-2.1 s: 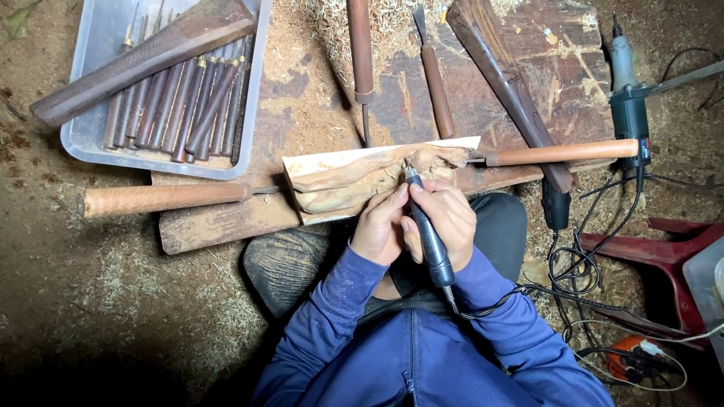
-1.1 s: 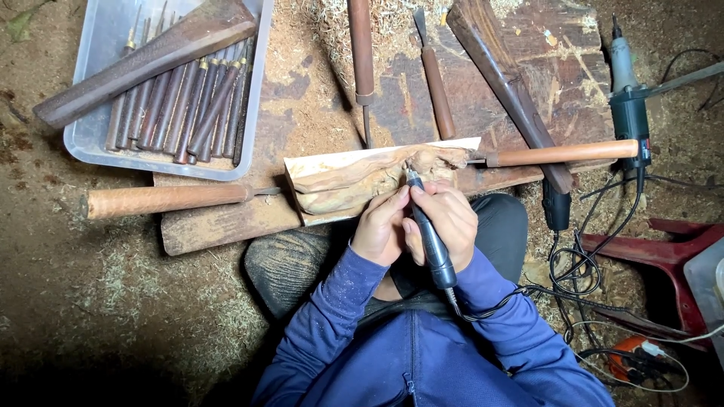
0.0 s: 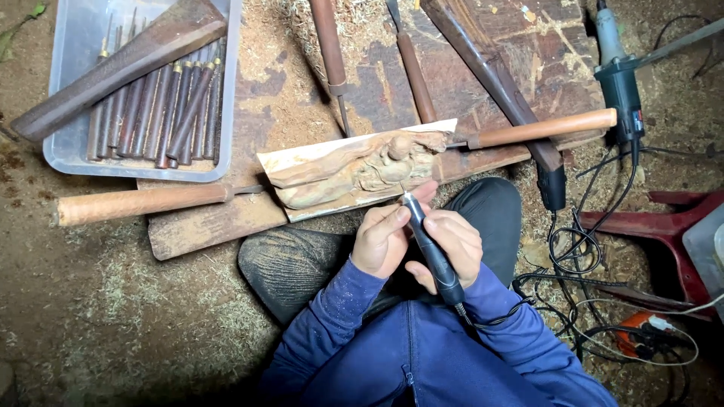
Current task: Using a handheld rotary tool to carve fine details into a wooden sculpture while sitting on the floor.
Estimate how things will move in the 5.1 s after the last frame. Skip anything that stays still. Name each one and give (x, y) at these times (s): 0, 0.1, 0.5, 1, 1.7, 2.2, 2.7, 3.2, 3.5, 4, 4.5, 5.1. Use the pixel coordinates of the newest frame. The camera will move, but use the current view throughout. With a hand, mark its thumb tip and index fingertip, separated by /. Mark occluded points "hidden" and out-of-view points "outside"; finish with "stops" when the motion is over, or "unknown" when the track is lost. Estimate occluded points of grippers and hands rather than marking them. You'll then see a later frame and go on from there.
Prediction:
dark blue handheld rotary carving tool: (432, 251) (434, 250) (451, 258) (465, 258) (463, 262) (473, 245) (438, 229) (440, 224) (439, 224) (444, 228) stops
left hand: (408, 207)/(429, 205) (407, 207)/(429, 206) (413, 218)/(438, 213) (435, 218)/(453, 220) (427, 229)/(450, 227) (441, 205)/(452, 216) (405, 192)/(419, 202) (415, 180)/(427, 199) (411, 182)/(420, 202) (418, 186)/(424, 206) (422, 182)/(435, 200) (435, 177)/(446, 200)
right hand: (406, 262)/(422, 220) (412, 268)/(424, 229) (462, 271)/(460, 250) (466, 264)/(487, 243) (479, 277)/(485, 244) (446, 247)/(447, 214) (414, 229)/(418, 199) (416, 218)/(423, 191) (417, 217)/(424, 190) (422, 222)/(428, 194) (417, 220)/(424, 190) (422, 218)/(429, 191)

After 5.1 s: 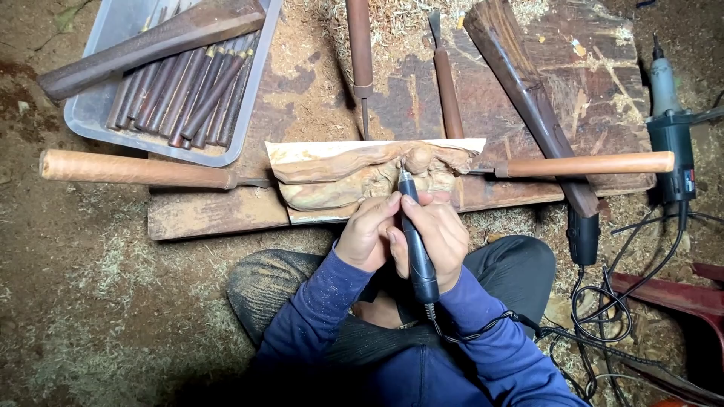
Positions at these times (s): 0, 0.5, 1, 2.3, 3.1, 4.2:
left hand: (408, 182)/(416, 208) (401, 192)/(407, 215) (401, 186)/(413, 206) (399, 200)/(412, 217) stops

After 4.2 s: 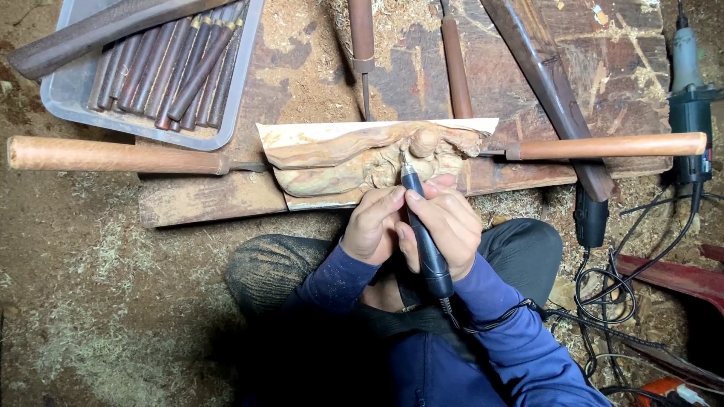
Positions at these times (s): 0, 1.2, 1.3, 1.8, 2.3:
dark blue handheld rotary carving tool: (427, 234) (453, 278) (456, 276) (439, 276) (434, 274)
left hand: (402, 187)/(416, 207) (431, 242)/(456, 239) (437, 241)/(464, 239) (420, 246)/(448, 240) (415, 254)/(434, 249)
right hand: (398, 223)/(404, 192) (436, 313)/(445, 270) (437, 306)/(449, 269) (425, 302)/(437, 268) (430, 305)/(445, 270)

